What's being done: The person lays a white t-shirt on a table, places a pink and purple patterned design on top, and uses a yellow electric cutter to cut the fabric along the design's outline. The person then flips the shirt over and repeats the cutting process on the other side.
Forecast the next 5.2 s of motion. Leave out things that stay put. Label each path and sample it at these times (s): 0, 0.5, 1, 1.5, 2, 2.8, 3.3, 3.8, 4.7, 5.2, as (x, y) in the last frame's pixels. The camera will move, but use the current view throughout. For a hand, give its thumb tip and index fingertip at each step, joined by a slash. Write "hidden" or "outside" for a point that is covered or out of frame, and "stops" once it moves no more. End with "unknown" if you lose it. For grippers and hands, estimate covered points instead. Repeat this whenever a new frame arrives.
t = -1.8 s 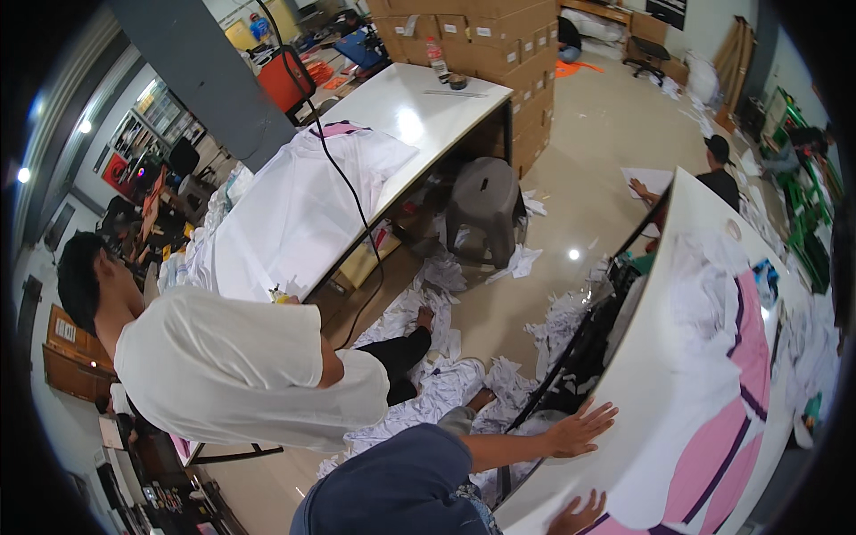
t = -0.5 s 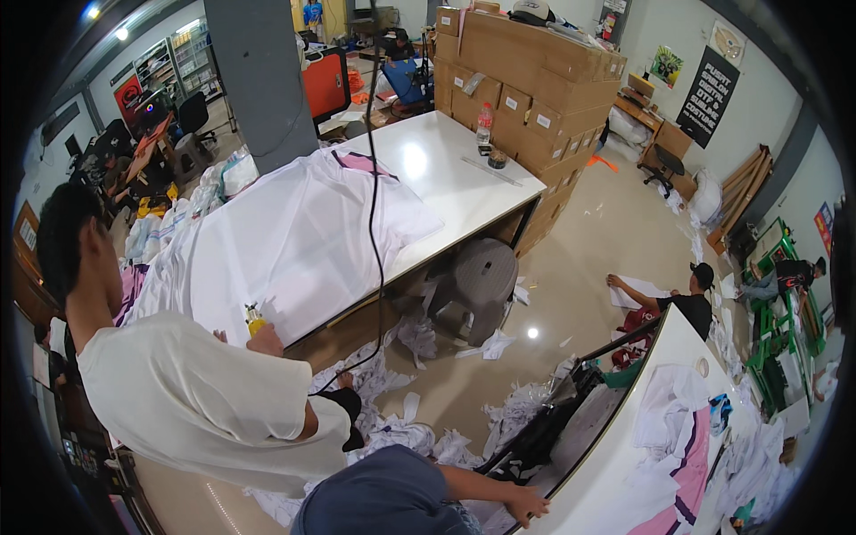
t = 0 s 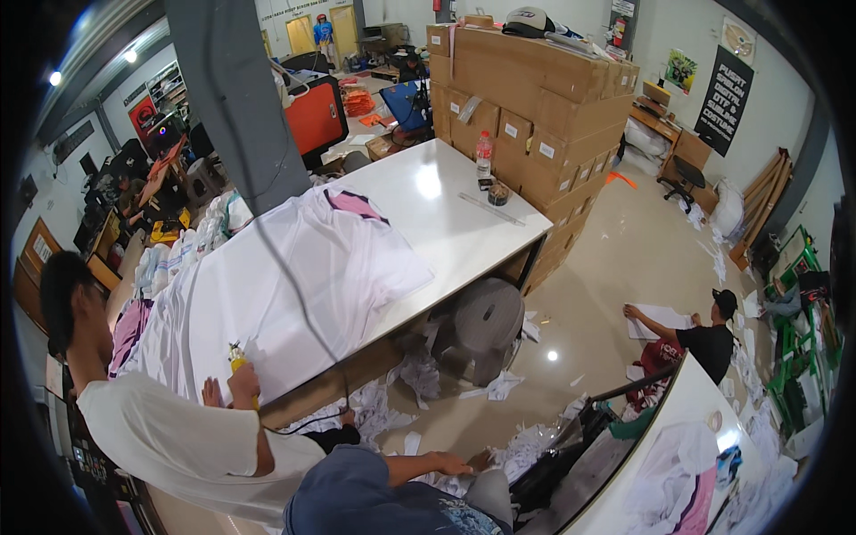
left hand: (470, 473)/(463, 472) (545, 343)/(544, 343) (591, 211)/(589, 210) (620, 119)/(618, 110) (620, 109)/(614, 96) (621, 122)/(615, 102) (620, 279)/(602, 285) (648, 372)/(653, 370) (567, 454)/(564, 443) (530, 521)/(526, 510)
right hand: (548, 503)/(563, 495) (631, 395)/(641, 382) (634, 315)/(639, 307) (640, 295)/(643, 293) (658, 275)/(656, 278) (641, 258)/(640, 260) (627, 276)/(625, 279) (563, 280)/(561, 283) (435, 428)/(431, 428) outside

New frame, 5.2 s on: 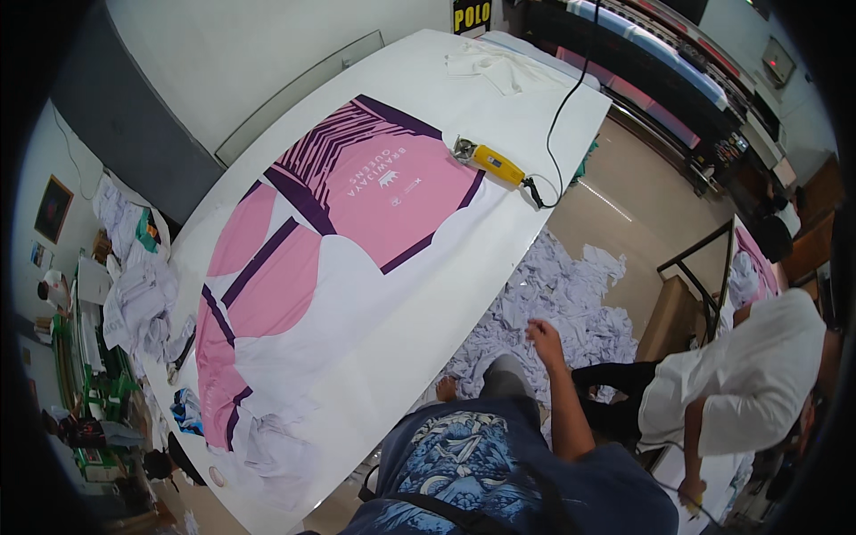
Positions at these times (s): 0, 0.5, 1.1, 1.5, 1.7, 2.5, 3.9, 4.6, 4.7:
yellow electric fabric cutter: (492, 162) (482, 159) (502, 158) (506, 148) (503, 144) (502, 145) (491, 158) (479, 174) (477, 176)
white fabric with pink and purple jersey print: (305, 254) (305, 254) (305, 254) (305, 254) (305, 254) (373, 255) (395, 236) stops
left hand: (402, 422)/(407, 426) (450, 376)/(454, 379) (486, 291)/(479, 292) (511, 203)/(499, 204) (514, 190)/(501, 193) (500, 195)/(497, 194) (501, 188)/(499, 190) stops
right hand: (530, 328)/(528, 323) (493, 182)/(498, 163) (502, 164)/(502, 169) (514, 158)/(505, 154) (522, 154)/(498, 141) (517, 145)/(491, 148) (505, 152)/(478, 157) (492, 167)/(463, 173) (490, 170)/(461, 176)

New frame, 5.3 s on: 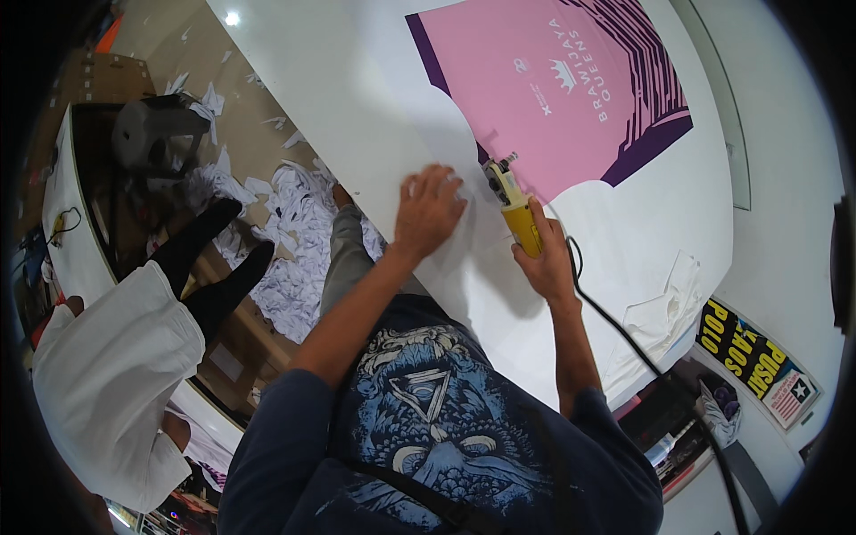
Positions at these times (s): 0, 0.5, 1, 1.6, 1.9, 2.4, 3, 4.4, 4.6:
yellow electric fabric cutter: (516, 214) (500, 213) (501, 199) (503, 164) (501, 146) (477, 111) (488, 157) (492, 149) (489, 142)
white fabric with pink and purple jersey print: (506, 83) (509, 85) (506, 61) (505, 48) (505, 45) (499, 35) (505, 36) stops
left hand: (464, 203)/(460, 179) (454, 194)/(442, 161) (455, 198)/(443, 165) (457, 199)/(447, 168) (459, 200)/(448, 168) (458, 203)/(449, 170) (426, 152)/(414, 112) stops
right hand: (518, 249)/(536, 197) (495, 245)/(524, 197) (495, 233)/(525, 184) (505, 200)/(523, 146) (507, 181)/(518, 125) (489, 142)/(486, 88) (489, 191)/(506, 136) (495, 183)/(512, 129) (492, 178)/(508, 122)

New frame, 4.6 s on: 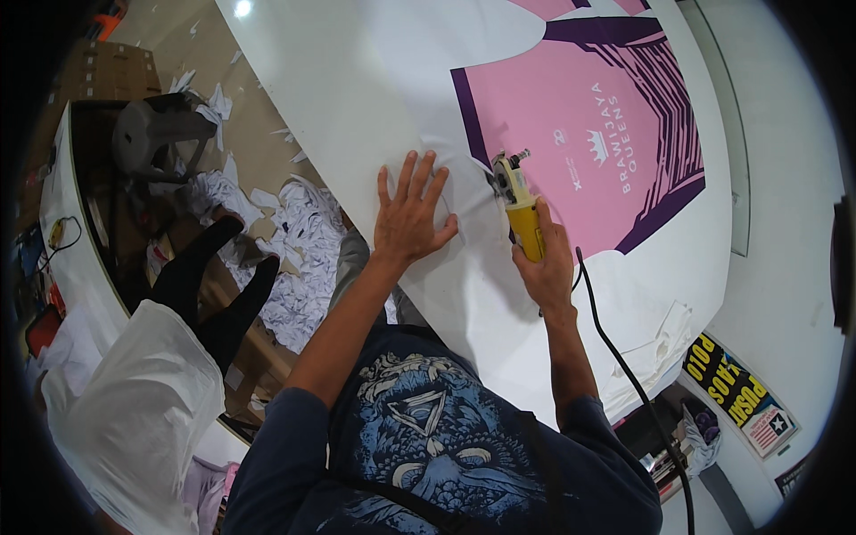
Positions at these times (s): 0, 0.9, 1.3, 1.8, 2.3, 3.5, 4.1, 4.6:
yellow electric fabric cutter: (520, 215) (510, 199) (504, 193) (503, 207) (497, 184) (471, 69) (367, 22) (623, 298)
white fabric with pink and purple jersey print: (539, 91) (538, 84) (539, 83) (538, 78) (538, 74) (540, 57) (533, 18) (539, 18)
left hand: (451, 216)/(442, 169) (450, 217)/(443, 171) (450, 216)/(443, 170) (452, 216)/(443, 170) (452, 217)/(444, 171) (457, 223)/(449, 177) (433, 237)/(435, 222) (268, 182)/(256, 150)
right hand: (519, 250)/(542, 198) (512, 234)/(529, 178) (507, 230)/(524, 173) (500, 241)/(525, 188) (497, 219)/(521, 163) (476, 106)/(486, 47) (376, 63)/(392, 5) (619, 299)/(614, 289)

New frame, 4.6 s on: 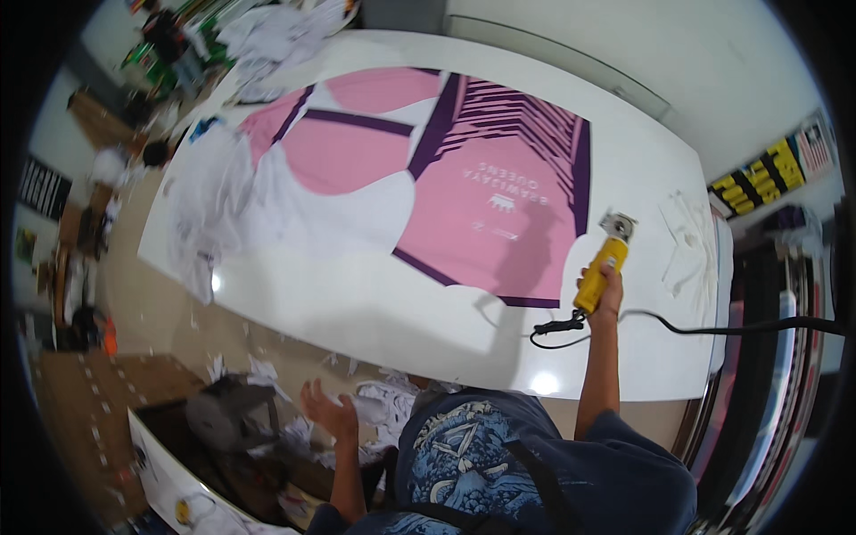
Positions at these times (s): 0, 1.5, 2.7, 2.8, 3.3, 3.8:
yellow electric fabric cutter: (606, 259) (644, 201) (555, 329) (523, 342) (459, 348) (466, 335)
white fabric with pink and purple jersey print: (399, 174) (478, 194) (451, 211) (453, 209) (454, 210) hidden
left hand: (347, 393)/(325, 379) (603, 339)/(608, 307) (371, 286)/(345, 257) (377, 288)/(358, 256) (429, 299)/(438, 271) unknown
right hand: (602, 264)/(597, 261) (642, 202)/(639, 197) (539, 340)/(561, 328) (504, 358)/(539, 342) (442, 374)/(479, 343) (448, 360)/(487, 330)

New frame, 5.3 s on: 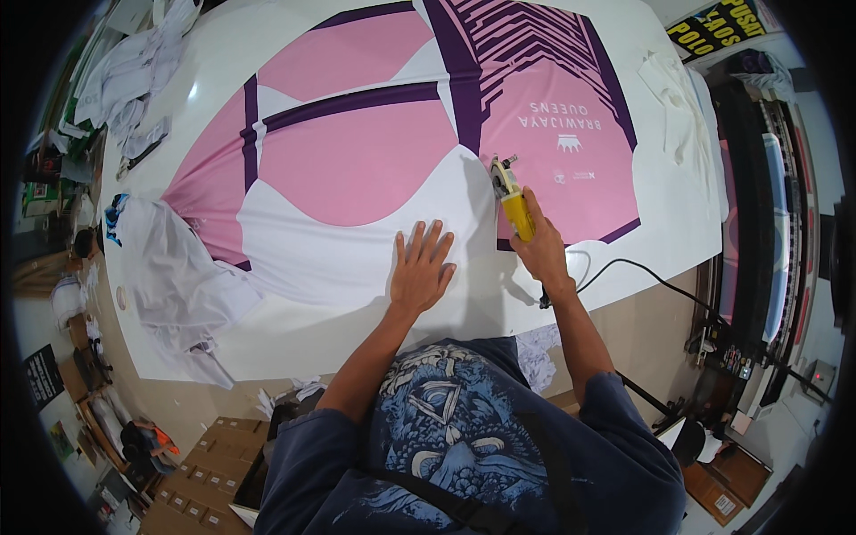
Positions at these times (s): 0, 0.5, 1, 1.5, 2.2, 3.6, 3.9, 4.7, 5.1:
yellow electric fabric cutter: (514, 206) (509, 180) (502, 158) (497, 156) (486, 186) (477, 137) (474, 117) (466, 79) (457, 56)
right hand: (519, 237)/(530, 186) (524, 209)/(521, 159) (521, 185)/(506, 138) (515, 184)/(500, 135) (484, 216)/(503, 164) (475, 166)/(493, 116) (470, 143)/(489, 97) (464, 104)/(481, 59) (457, 82)/(470, 38)

